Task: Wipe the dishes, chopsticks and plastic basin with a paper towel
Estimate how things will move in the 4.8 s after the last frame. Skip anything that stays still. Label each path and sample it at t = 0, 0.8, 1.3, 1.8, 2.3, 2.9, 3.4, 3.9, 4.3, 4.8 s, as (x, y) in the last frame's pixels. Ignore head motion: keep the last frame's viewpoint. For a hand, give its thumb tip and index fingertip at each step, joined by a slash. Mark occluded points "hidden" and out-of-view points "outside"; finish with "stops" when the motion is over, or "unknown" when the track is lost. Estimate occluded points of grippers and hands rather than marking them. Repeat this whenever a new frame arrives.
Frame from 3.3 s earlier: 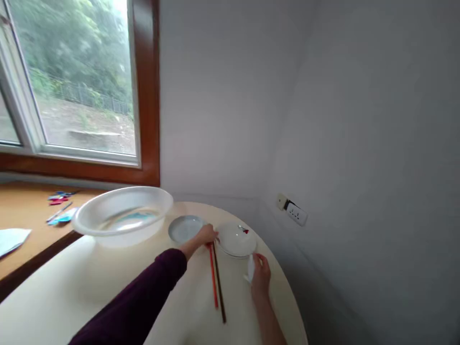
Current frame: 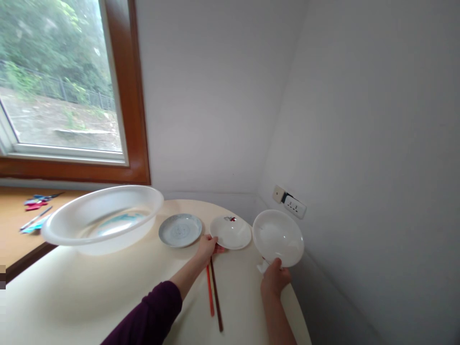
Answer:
plain white dish: (277, 238) (273, 236) (230, 238) (150, 293) (142, 299) (147, 296) (147, 295) (145, 303) (146, 302) (142, 314)
white paper towel: (262, 267) (260, 269) (234, 287) (190, 330) (155, 278) (140, 307) (130, 304) (162, 284) (130, 322) (146, 279)
left hand: (218, 238)/(219, 239) (221, 238)/(220, 248) (183, 252)/(192, 233) (128, 285)/(140, 280) (126, 283)/(140, 278) (127, 283)/(142, 282) (128, 283)/(137, 284) (126, 284)/(143, 279) (123, 285)/(135, 288) (122, 290)/(141, 278)
right hand: (276, 258)/(274, 263) (274, 257)/(273, 263) (243, 261)/(238, 263) (184, 286)/(196, 270) (147, 286)/(159, 252) (146, 313)/(141, 299) (131, 302)/(118, 300) (168, 284)/(162, 282) (133, 325)/(126, 324) (151, 281)/(146, 278)

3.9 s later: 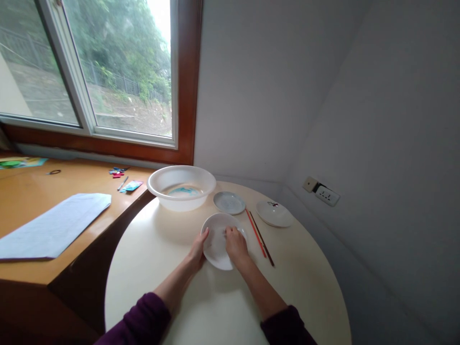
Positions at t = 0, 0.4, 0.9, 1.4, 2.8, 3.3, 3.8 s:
plain white dish: (223, 241) (225, 240) (225, 246) (225, 246) hidden (231, 234) (220, 244)
white paper towel: (226, 235) (212, 251) (216, 230) (229, 256) (207, 253) (223, 254) (231, 268)
right hand: (231, 235)/(225, 234) (214, 254)/(210, 252) (220, 231)/(215, 229) (233, 256)/(228, 257) (216, 258)/(207, 253) (231, 258)/(223, 254) (240, 266)/(226, 264)

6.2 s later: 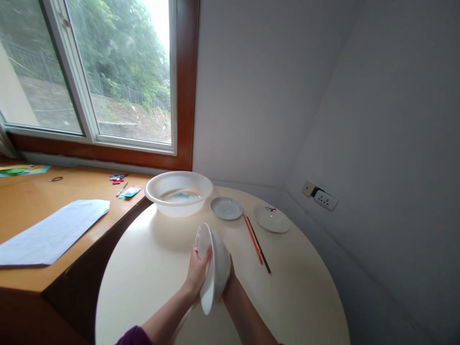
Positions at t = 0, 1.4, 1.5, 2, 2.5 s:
plain white dish: (213, 266) (209, 241) (214, 237) (217, 235) (213, 234)
white paper towel: hidden (210, 274) (213, 271) (214, 267) (228, 259)
left hand: (212, 247)/(206, 243) (194, 231)/(192, 230) (199, 233)/(198, 230) (206, 240)/(202, 230) (204, 245)/(203, 233)
right hand: (219, 239)/(206, 247) (212, 255)/(211, 253) (216, 253)/(215, 251) (218, 250)/(217, 251) (234, 247)/(226, 248)

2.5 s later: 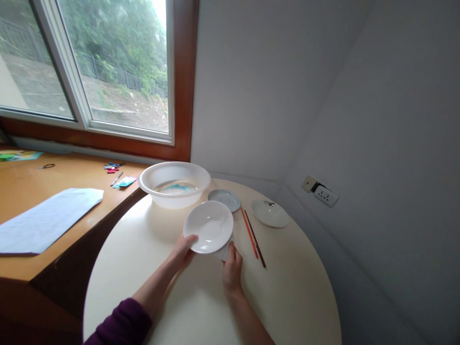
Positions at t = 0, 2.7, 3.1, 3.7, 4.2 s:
plain white dish: (208, 227) (210, 246) (207, 244) (212, 249) (208, 243)
left hand: (199, 238)/(198, 226) (197, 230)/(195, 231) (194, 230)/(193, 227) (197, 231)/(192, 224) (193, 229)/(188, 225)
right hand: (230, 241)/(221, 242) (221, 244)/(215, 243) (227, 243)/(219, 240) (225, 246)/(214, 243) (222, 246)/(220, 246)

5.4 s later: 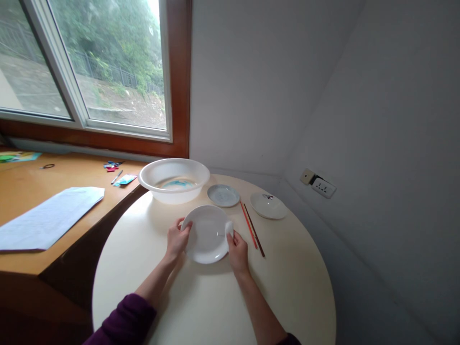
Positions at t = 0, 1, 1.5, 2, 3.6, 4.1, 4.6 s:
plain white dish: (206, 234) (217, 221) (211, 221) (203, 242) hidden hidden (223, 190)
white paper towel: (229, 229) (219, 250) (213, 257) (245, 236) (228, 262) stops
left hand: (193, 221)/(190, 220) (202, 233)/(205, 214) (200, 234)/(201, 221) (184, 240)/(187, 232) unknown
right hand: (227, 232)/(225, 233) (224, 230)/(223, 243) (216, 234)/(218, 250) (244, 225)/(241, 237) (216, 249)/(223, 257) stops

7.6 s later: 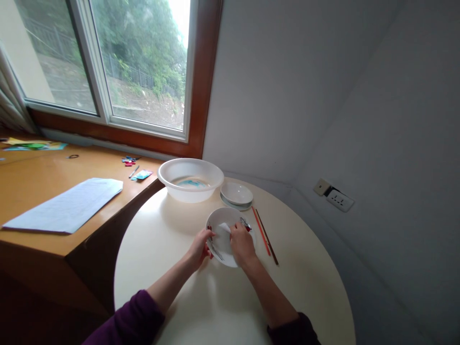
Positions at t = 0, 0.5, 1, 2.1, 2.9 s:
white paper towel: (224, 235) (215, 240) (228, 237) (215, 248) (258, 245)
right hand: (233, 231)/(228, 233) (222, 243)/(213, 245) (234, 233)/(229, 232) (221, 244)/(219, 248) (258, 234)/(256, 235)

